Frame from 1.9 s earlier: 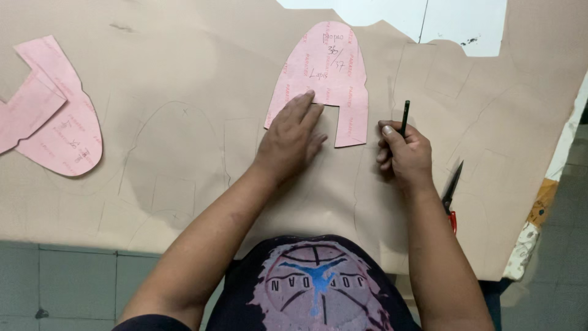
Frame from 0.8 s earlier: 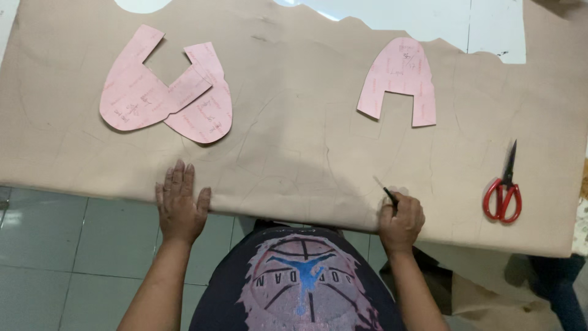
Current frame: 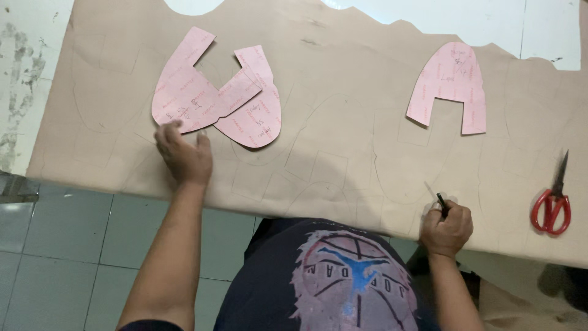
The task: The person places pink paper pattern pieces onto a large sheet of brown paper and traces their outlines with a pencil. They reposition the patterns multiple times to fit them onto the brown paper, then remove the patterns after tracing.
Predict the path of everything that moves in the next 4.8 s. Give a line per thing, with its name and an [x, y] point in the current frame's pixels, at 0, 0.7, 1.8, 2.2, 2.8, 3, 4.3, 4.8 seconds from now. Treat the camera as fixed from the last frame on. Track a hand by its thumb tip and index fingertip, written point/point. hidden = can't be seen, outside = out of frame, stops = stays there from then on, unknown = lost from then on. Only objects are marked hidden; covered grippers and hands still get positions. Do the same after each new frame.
pink paper pattern marked 36/37: [450, 81] [450, 81] [450, 81] [450, 81] [450, 81] [450, 81] [452, 85] [375, 79]
pink paper pattern marked 38: [193, 97] [200, 95] [294, 89] [364, 73] [364, 80] [365, 77] [255, 52] [255, 52]
dark green pencil: [443, 204] [441, 216] [431, 220] [427, 226] [426, 229] [426, 230] [485, 116] [433, 86]
left hand: [206, 124]/[176, 111] [160, 89]/[162, 86] [257, 86]/[253, 78] [332, 53]/[331, 30] [329, 57]/[335, 29] [332, 53]/[336, 23] [317, 108]/[316, 105] [342, 80]/[331, 61]
right hand: [437, 195]/[447, 192] [436, 212]/[443, 209] [429, 215]/[434, 212] [426, 222]/[433, 217] [424, 227]/[431, 221] [424, 227]/[430, 222] [456, 128]/[477, 124] [421, 93]/[419, 79]

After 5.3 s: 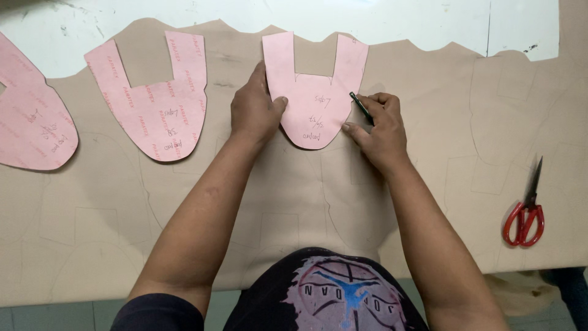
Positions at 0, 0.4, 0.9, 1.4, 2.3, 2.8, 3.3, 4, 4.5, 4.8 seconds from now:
pink paper pattern marked 36/37: [314, 98] [314, 97] [315, 99] [314, 103] [377, 67] [335, 94] stops
dark green pencil: [362, 109] [362, 111] [367, 119] [362, 125] [390, 132] [374, 144] [391, 140] stops
left hand: [282, 104]/[266, 63] [281, 107]/[259, 67] [277, 114]/[262, 49] [274, 117]/[271, 45] [271, 81]/[256, 51] [297, 123]/[284, 96] [292, 128]/[286, 103] [276, 137]/[286, 114] [279, 131]/[289, 110] [273, 135]/[284, 112]
right hand: [341, 123]/[356, 94] [341, 126]/[356, 98] [347, 132]/[362, 112] [351, 135]/[361, 123] [364, 138]/[367, 133] [362, 146]/[365, 138] [373, 160]/[384, 126] [375, 160]/[382, 125] [379, 156]/[383, 125] [382, 153]/[383, 127]

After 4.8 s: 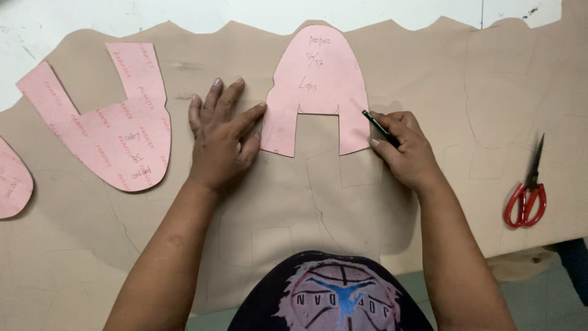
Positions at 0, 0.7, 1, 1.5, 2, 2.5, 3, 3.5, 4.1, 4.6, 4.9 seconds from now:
dark green pencil: [380, 129] [384, 140] [388, 139] [387, 140] [384, 141] [387, 141] [386, 144] [384, 147] [387, 143] [476, 203] [473, 196]
left hand: [255, 137]/[264, 111] [254, 133]/[264, 112] [261, 131]/[269, 113] [266, 135]/[270, 114] [267, 140]/[270, 120] [266, 138]/[270, 120] [266, 137]/[268, 115] [271, 158]/[267, 118] [263, 147]/[263, 115] [237, 120]/[232, 94] [234, 110]/[230, 82]
right hand: [373, 142]/[372, 114] [370, 149]/[374, 125] [375, 147]/[376, 125] [375, 148]/[375, 126] [374, 143]/[373, 123] [375, 143]/[375, 123] [373, 144]/[373, 125] [373, 147]/[373, 127] [380, 145]/[378, 130] [472, 191]/[481, 195] [469, 186]/[480, 187]

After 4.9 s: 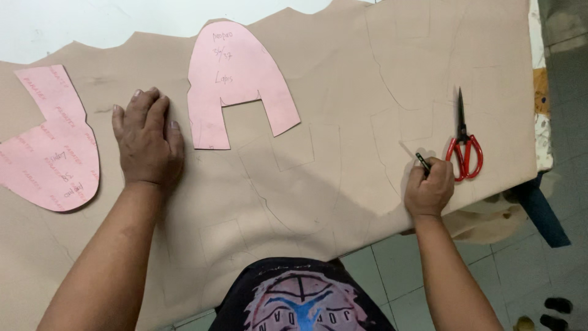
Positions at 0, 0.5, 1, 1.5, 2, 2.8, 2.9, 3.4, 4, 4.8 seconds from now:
pink paper pattern marked 36/37: [235, 79] [235, 79] [235, 79] [235, 79] [235, 79] [235, 79] [235, 79] [235, 79] [235, 79] [318, 113]
dark green pencil: [424, 164] [418, 155] [415, 155] [415, 158] [418, 157] [365, 112] [342, 100] [284, 38] [336, 134] [383, 92]
left hand: [174, 122]/[166, 95] [177, 106]/[156, 67] [173, 107]/[152, 68] [173, 112]/[153, 75] [177, 109]/[156, 73] [226, 110]/[194, 84] [241, 110]/[223, 82] [283, 126]/[276, 99] [278, 125]/[270, 98] [261, 131]/[271, 129]
right hand: [418, 155]/[428, 154] [414, 148]/[425, 145] [404, 153]/[422, 144] [404, 154]/[421, 146] [405, 154]/[423, 145] [354, 118]/[346, 118] [333, 97]/[325, 99] [274, 30]/[266, 20] [331, 128]/[327, 127] [383, 79]/[360, 94]

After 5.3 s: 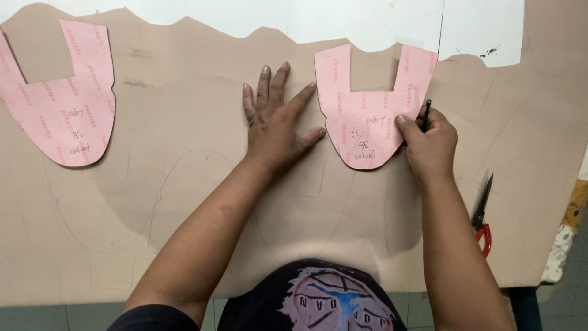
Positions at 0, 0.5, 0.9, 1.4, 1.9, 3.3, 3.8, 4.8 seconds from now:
pink paper pattern marked 36/37: [369, 115] [362, 117] [362, 116] [357, 114] [340, 114] [354, 117] stops
dark green pencil: [426, 116] [419, 117] [417, 123] [415, 128] [393, 167] [389, 156] [393, 158] [388, 157]
left hand: [324, 136]/[314, 89] [322, 134]/[309, 91] [320, 133]/[307, 89] [315, 133]/[304, 88] [300, 94]/[284, 47] [298, 74]/[302, 58] [302, 82]/[304, 61] [294, 81]/[298, 63]
right hand: [401, 118]/[408, 111] [390, 118]/[411, 101] [397, 129]/[410, 103] [402, 130]/[412, 111] [386, 165]/[398, 153] [363, 172]/[388, 141] stops

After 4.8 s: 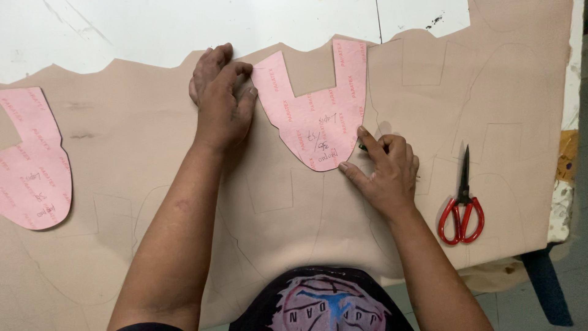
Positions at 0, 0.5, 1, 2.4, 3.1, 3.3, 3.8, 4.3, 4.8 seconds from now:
dark green pencil: [366, 147] [367, 149] [368, 150] [378, 79] [362, 143] [362, 156] [380, 157] [379, 163] [382, 169]
left hand: [253, 92]/[252, 74] [256, 93]/[252, 73] [258, 94]/[253, 73] [307, 181]/[275, 118] [304, 166]/[270, 106] [304, 165]/[270, 105] [304, 161]/[270, 105] [295, 157]/[274, 110] [297, 158]/[276, 112]
right hand: [342, 169]/[360, 132] [342, 175]/[363, 134] [342, 170]/[364, 135] [352, 84]/[370, 80] [352, 140]/[363, 130] [347, 147]/[358, 136] [359, 153]/[361, 144] [360, 156]/[361, 149] [360, 161]/[360, 153]

